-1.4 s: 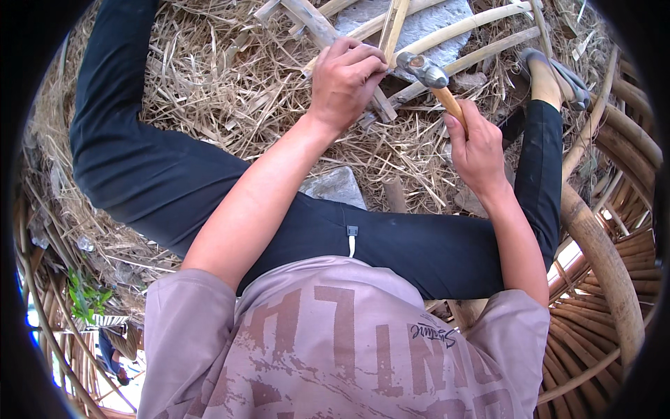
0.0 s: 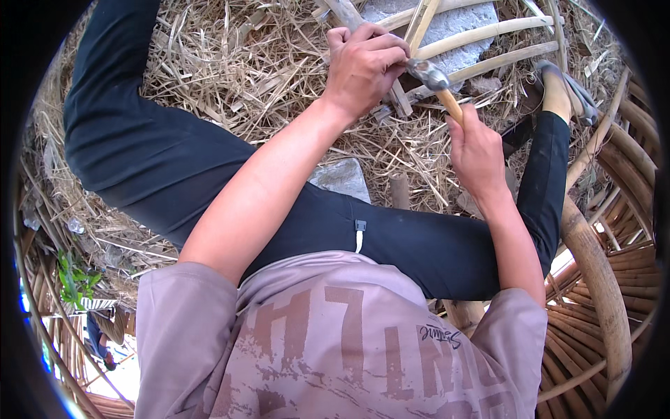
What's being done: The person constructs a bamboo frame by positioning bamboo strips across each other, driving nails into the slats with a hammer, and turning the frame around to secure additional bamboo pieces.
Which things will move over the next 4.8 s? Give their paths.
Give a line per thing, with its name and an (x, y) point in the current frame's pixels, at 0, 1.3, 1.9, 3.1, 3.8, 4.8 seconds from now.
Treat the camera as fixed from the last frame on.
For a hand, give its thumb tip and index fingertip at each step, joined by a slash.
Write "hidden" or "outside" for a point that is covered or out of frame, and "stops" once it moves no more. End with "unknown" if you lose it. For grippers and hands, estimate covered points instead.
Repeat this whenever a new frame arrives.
ball-peen hammer with wooden handle: (447, 100) (468, 110) (468, 85) (456, 113) (477, 107) (466, 126)
left hand: (403, 65)/(402, 63) (404, 67)/(406, 62) (406, 73)/(408, 64) (406, 70)/(427, 51) stops
right hand: (449, 120)/(456, 116) (459, 126)/(466, 118) (462, 110)/(469, 114) (454, 126)/(465, 122) (469, 123)/(476, 117) (457, 127)/(470, 124)

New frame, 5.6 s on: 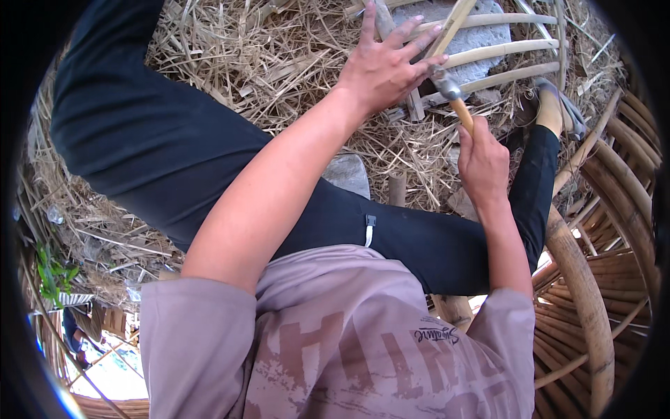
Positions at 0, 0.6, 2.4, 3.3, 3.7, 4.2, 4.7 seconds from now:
ball-peen hammer with wooden handle: (459, 107) (486, 136) (485, 137) (457, 114) (489, 142) (478, 133) (457, 114)

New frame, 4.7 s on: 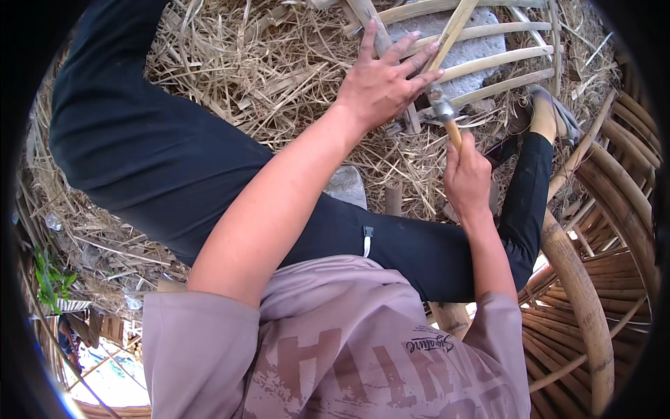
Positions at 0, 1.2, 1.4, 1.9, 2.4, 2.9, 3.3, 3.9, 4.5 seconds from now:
ball-peen hammer with wooden handle: (451, 127) (463, 134) (490, 130) (483, 162) (467, 142) (477, 148) (451, 122) (474, 135) (454, 137)
left hand: (415, 89)/(438, 76) (419, 91)/(437, 77) (418, 91)/(441, 66) (419, 91)/(439, 64) (416, 92)/(435, 65) (422, 92)/(439, 62) (415, 95)/(437, 66) stops
right hand: (451, 148)/(457, 144) (457, 147)/(461, 138) (476, 143)/(480, 140) (463, 159)/(469, 157) (455, 153)/(458, 146) (458, 147)/(462, 141) (449, 148)/(455, 149) (464, 147)/(468, 138) (448, 146)/(453, 135)

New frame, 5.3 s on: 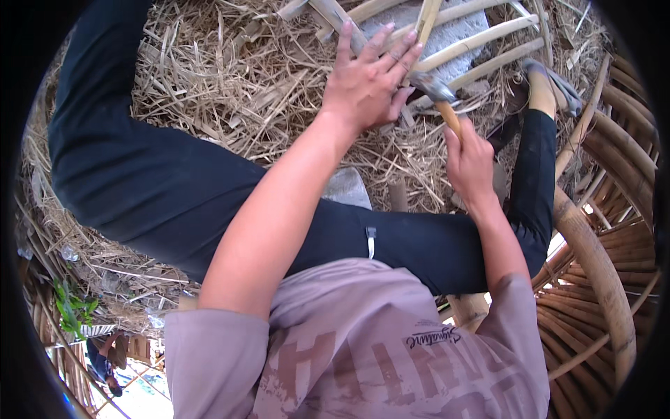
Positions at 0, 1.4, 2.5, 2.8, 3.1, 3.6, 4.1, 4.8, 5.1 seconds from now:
ball-peen hammer with wooden handle: (446, 111) (483, 129) (446, 122) (438, 104) (530, 119) (556, 163) (556, 153) (557, 153) (559, 159)
bamboo slat frame: (421, 10) (421, 10) (421, 10) (421, 10) (421, 10) outside outside outside outside
left hand: (402, 89)/(420, 49) (409, 97)/(421, 50) (407, 102)/(415, 44) (413, 103)/(416, 44) (402, 93)/(409, 40) (376, 43)/(367, 23) (383, 45)/(370, 30) (390, 41)/(376, 23) (392, 23)/(371, 15)
right hand: (447, 132)/(450, 125) (459, 127)/(468, 129) (436, 129)/(447, 128) (442, 123)/(452, 128) (520, 131)/(516, 140) (557, 165)/(533, 162) (558, 160)/(529, 153) (559, 162)/(529, 157) (561, 167)/(530, 164)

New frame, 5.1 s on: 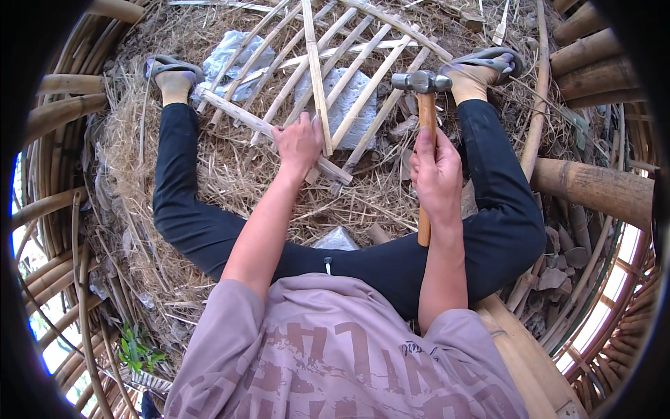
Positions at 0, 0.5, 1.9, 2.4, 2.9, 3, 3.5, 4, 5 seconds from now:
ball-peen hammer with wooden handle: (427, 124) (429, 124) (468, 125) (477, 128) (422, 123) (428, 124) (435, 130) (435, 102) (439, 46)
bamboo slat frame: (311, 68) (312, 69) (309, 59) (323, 37) (262, 41) (255, 43) (257, 46) (299, 59) (317, 72)
left hand: (317, 122)/(306, 123) (310, 99)/(301, 103) (273, 60)/(275, 78) (274, 18)/(295, 42) (296, 25)/(311, 59) (293, 23)/(308, 65) (313, 40)/(328, 76) (332, 51)/(342, 67) (431, 190)/(448, 195)
right hand: (422, 128)/(412, 149) (424, 129)/(412, 150) (460, 131)/(447, 150) (470, 125)/(456, 140) (400, 111)/(405, 129) (406, 112)/(412, 130) (408, 110)/(429, 124) (401, 92)/(422, 96) (409, 46)/(430, 51)

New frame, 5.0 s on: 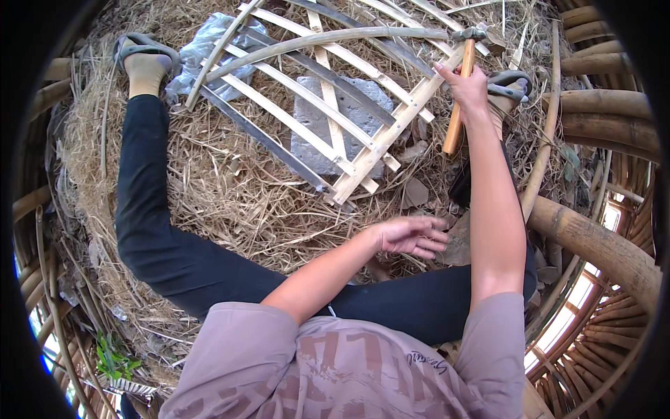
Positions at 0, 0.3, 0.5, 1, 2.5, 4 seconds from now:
ball-peen hammer with wooden handle: (466, 71) (473, 76) (483, 88) (441, 139) (413, 170) (396, 202)
bamboo slat frame: (322, 75) (319, 72) (321, 73) (321, 73) (321, 73) (304, 71)
left hand: (432, 223)/(446, 226) (403, 243)/(406, 239) (382, 237)/(385, 225) (326, 171)/(319, 139) (370, 179)/(345, 126) (377, 111)/(373, 76)
right hand: (434, 65)/(454, 73) (455, 62)/(464, 76) (467, 76)/(471, 89) (443, 148)/(452, 152) (413, 187)/(424, 188) (404, 218)/(410, 205)

